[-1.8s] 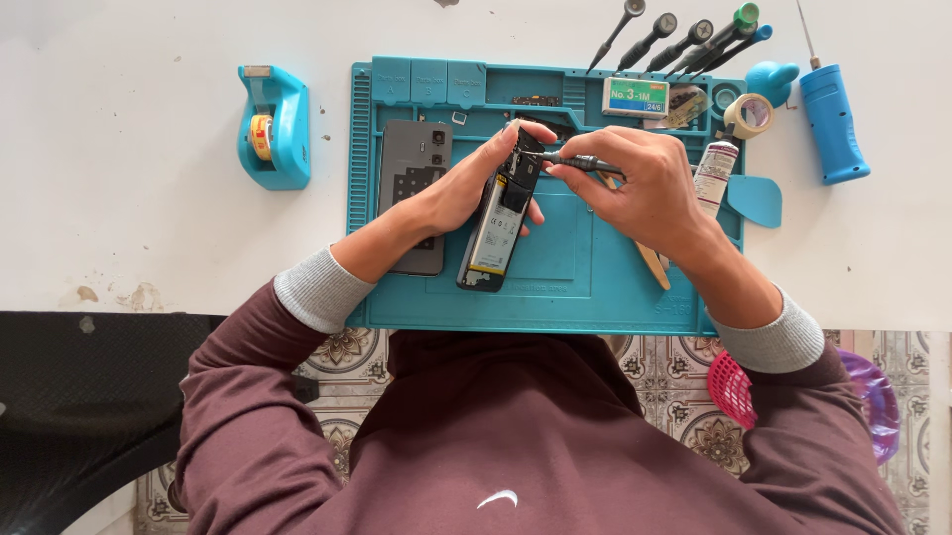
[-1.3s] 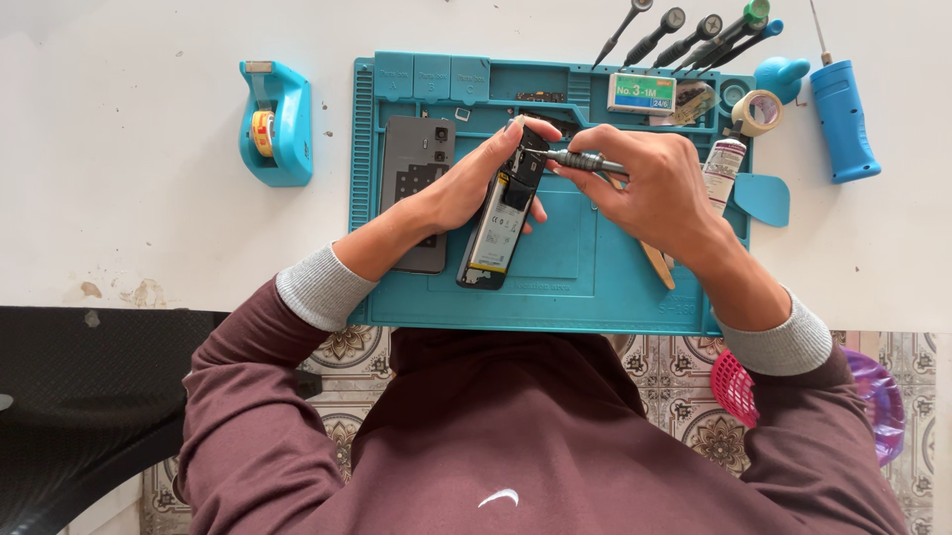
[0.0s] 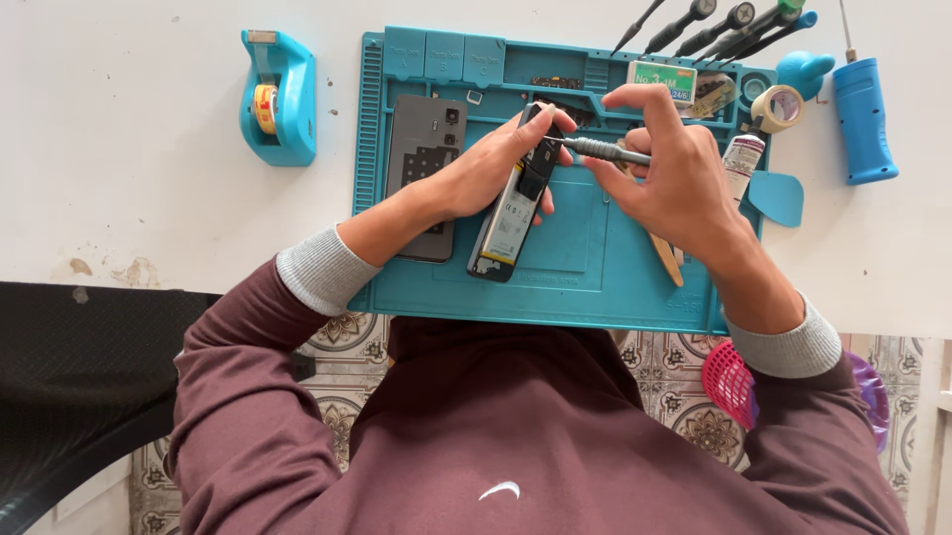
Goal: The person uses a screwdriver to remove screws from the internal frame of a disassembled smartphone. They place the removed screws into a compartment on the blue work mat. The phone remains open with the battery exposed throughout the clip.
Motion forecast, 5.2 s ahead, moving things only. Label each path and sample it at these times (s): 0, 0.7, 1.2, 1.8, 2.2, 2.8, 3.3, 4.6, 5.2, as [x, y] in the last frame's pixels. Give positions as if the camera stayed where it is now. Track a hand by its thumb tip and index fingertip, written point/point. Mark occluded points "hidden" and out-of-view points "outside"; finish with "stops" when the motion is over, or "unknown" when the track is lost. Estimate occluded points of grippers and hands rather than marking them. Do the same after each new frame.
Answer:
opened smartphone with exposed battery: [515, 199] [516, 197] [515, 194] [515, 196] [524, 201] [516, 211] [519, 210] [487, 119] [479, 116]
gray precision screwdriver: [602, 150] [606, 147] [603, 150] [605, 146] [619, 152] [643, 148] [643, 147] [650, 131] [587, 186]
left hand: [546, 115]/[572, 131] [546, 115]/[572, 130] [539, 109]/[571, 128] [535, 110]/[571, 130] [541, 113]/[578, 134] [536, 127]/[576, 143] [541, 127]/[580, 144] [429, 43]/[513, 13] [402, 53]/[511, 36]
right hand: [582, 166]/[616, 98] [584, 162]/[633, 88] [590, 167]/[630, 100] [588, 162]/[621, 101] [593, 164]/[607, 134] [618, 143]/[634, 147] [620, 139]/[636, 144] [617, 133]/[628, 121] [563, 193]/[574, 182]

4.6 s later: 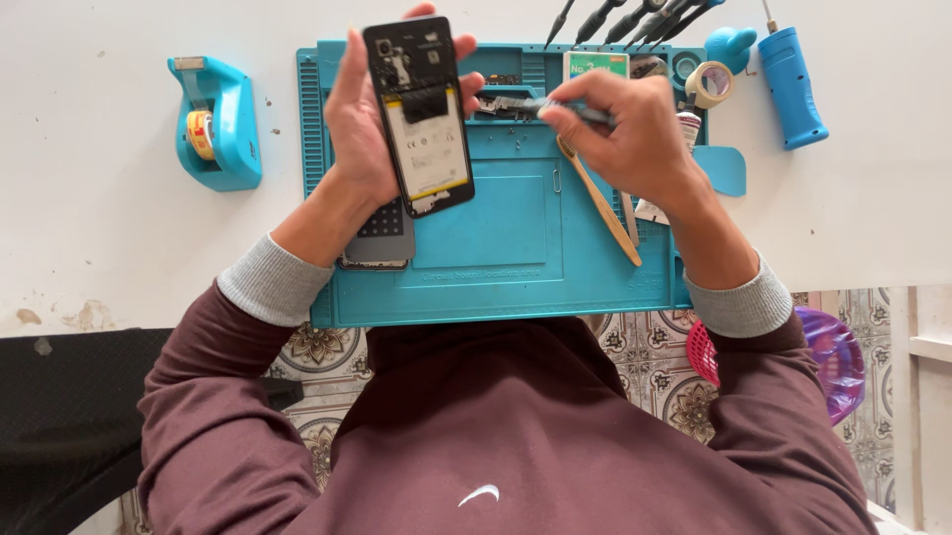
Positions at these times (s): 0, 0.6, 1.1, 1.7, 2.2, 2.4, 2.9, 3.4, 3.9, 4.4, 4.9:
opened smartphone with exposed battery: [419, 116] [411, 113] [412, 118] [417, 120] [355, 98] [333, 84] [345, 87] [347, 87] [344, 88] [349, 91] [350, 94]
gray precision screwdriver: [577, 111] [527, 172] [511, 178] [492, 200] [545, 137] [552, 141] [545, 156] [539, 170] [545, 167] [539, 168] [532, 170]
left hand: [347, 46]/[431, 9] [321, 58]/[432, 32] [324, 64]/[432, 34] [336, 69]/[438, 50] [232, 49]/[342, 39] [180, 53]/[284, 5] [199, 51]/[307, 7] [212, 63]/[327, 31] [213, 57]/[309, 24] [219, 60]/[314, 22] [227, 64]/[329, 33]
right hand: [546, 117]/[556, 105] [504, 181]/[515, 169] [498, 190]/[502, 173] [486, 216]/[481, 191] [543, 148]/[547, 129] [557, 154]/[539, 132] [567, 186]/[520, 167] [550, 181]/[536, 151] [543, 176]/[556, 156] [565, 151]/[543, 125] [565, 157]/[538, 129]

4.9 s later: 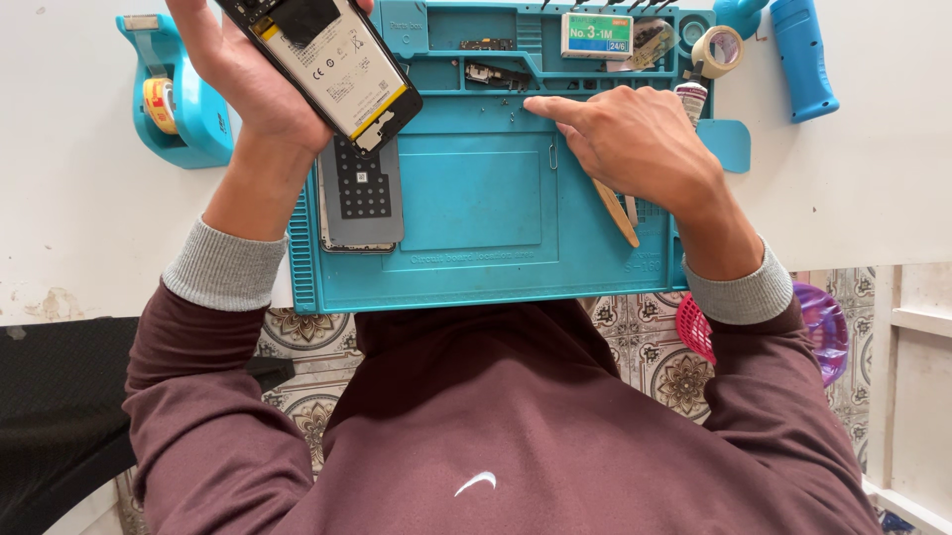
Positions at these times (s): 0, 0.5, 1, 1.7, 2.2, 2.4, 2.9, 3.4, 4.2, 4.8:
opened smartphone with exposed battery: [323, 55] [366, 76] [375, 70] [371, 72] [359, 69] [354, 72] [352, 71] [358, 70] [366, 66] [370, 66]
gray precision screwdriver: [530, 141] [523, 144] [490, 181] [472, 170] [463, 179] [454, 182] [453, 178] [452, 178] [468, 174] [475, 171]
left hand: [173, 17]/outside outside [248, 11]/[395, 7] [270, 45]/outside [260, 44]/outside [249, 50]/outside [243, 44]/outside [252, 31]/outside [257, 27]/outside [265, 32]/outside
right hand: [566, 127]/[535, 95] [526, 161]/[513, 126] [491, 192]/[472, 169] [469, 185]/[458, 158] [451, 195]/[466, 175] [446, 198]/[451, 174] [442, 193]/[457, 170] [443, 200]/[449, 174] [460, 198]/[454, 137] [458, 201]/[456, 138]

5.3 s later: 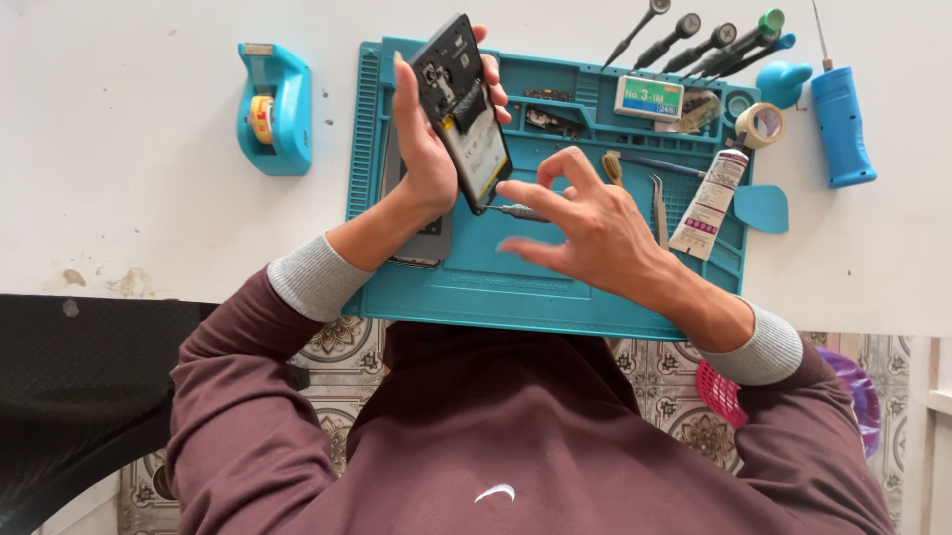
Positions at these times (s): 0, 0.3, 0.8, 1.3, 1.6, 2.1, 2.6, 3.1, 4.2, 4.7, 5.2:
gray precision screwdriver: [527, 213] [530, 212] [529, 212] [524, 216] [528, 215] [556, 169] [613, 170] hidden [542, 219] [539, 216] [532, 213]
right hand: [509, 240]/[504, 187] [509, 239]/[501, 177] [515, 231]/[513, 171] [513, 235]/[509, 189] [518, 231]/[507, 197] [563, 189]/[548, 157] [622, 181]/[606, 155] [627, 185]/[597, 153] [526, 227]/[507, 207] [519, 221]/[536, 215] [515, 225]/[530, 210]

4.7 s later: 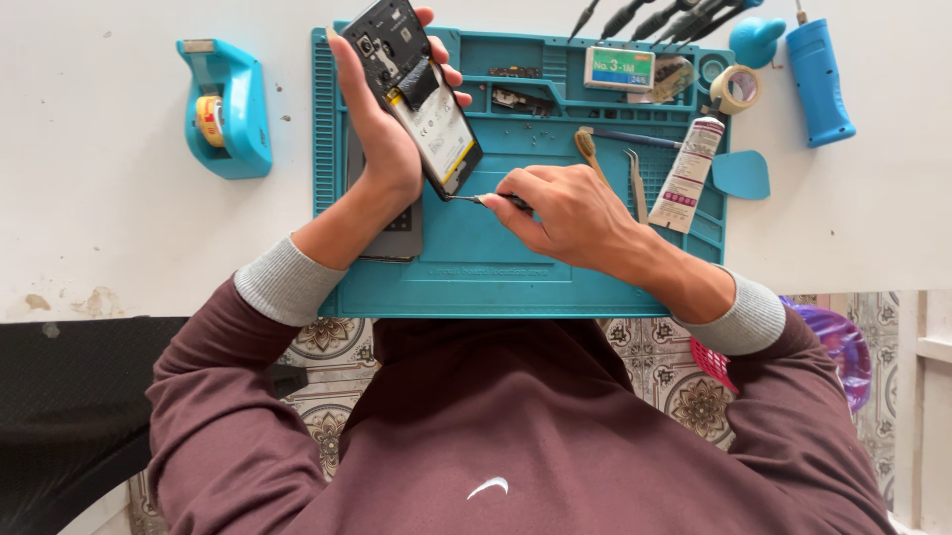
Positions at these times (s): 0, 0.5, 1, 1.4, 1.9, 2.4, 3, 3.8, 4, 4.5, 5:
opened smartphone with exposed battery: [414, 95] [416, 95] [418, 89] [415, 90] [416, 92] [414, 90] [415, 93] [414, 91] [411, 94] [418, 93] [484, 127]
gray precision screwdriver: [509, 201] [501, 198] [508, 196] [511, 191] [504, 193] [504, 190] [505, 188] [510, 186] [562, 148] [522, 181] [614, 99]
left hand: [327, 55]/[427, 26] [333, 49]/[433, 21] [335, 44]/[432, 19] [332, 41]/[429, 17] [334, 44]/[430, 14] [331, 47]/[426, 15] [332, 51]/[431, 13] [333, 50]/[430, 16] [326, 48]/[425, 21] [343, 54]/[431, 19] [465, 131]/[454, 21]
right hand: [488, 207]/[506, 200] [484, 212]/[498, 195] [485, 206]/[483, 189] [496, 190]/[504, 183] [488, 214]/[498, 152] [492, 210]/[510, 143] [489, 209]/[503, 175] [500, 207]/[510, 170] [538, 170]/[546, 144] [505, 195]/[504, 180] [618, 85]/[613, 89]

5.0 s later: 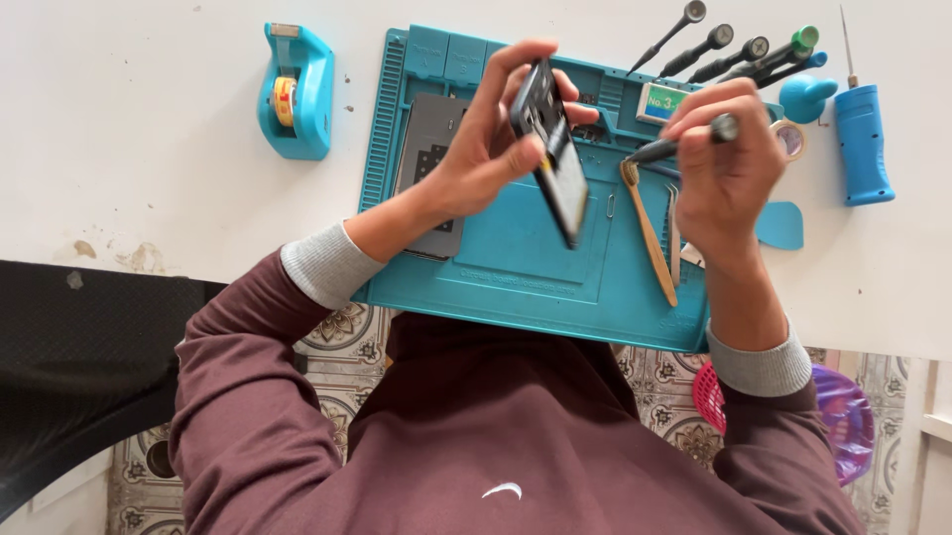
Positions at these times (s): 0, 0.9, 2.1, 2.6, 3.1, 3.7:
opened smartphone with exposed battery: [550, 152] [543, 199] [540, 212] [539, 207] stops
gray precision screwdriver: [677, 143] [685, 138] [650, 147] [640, 164] [608, 196] [587, 172]
left hand: [533, 153]/[538, 51] [499, 228]/[545, 143] [510, 266]/[536, 163] [506, 249]/[513, 162] [552, 245]/[558, 166] [570, 201]/[568, 187]
right hand: [684, 132]/[676, 134] [696, 127]/[693, 126] [643, 143]/[646, 129] [628, 152]/[633, 145] [588, 202]/[597, 187] [603, 242]/[602, 223]

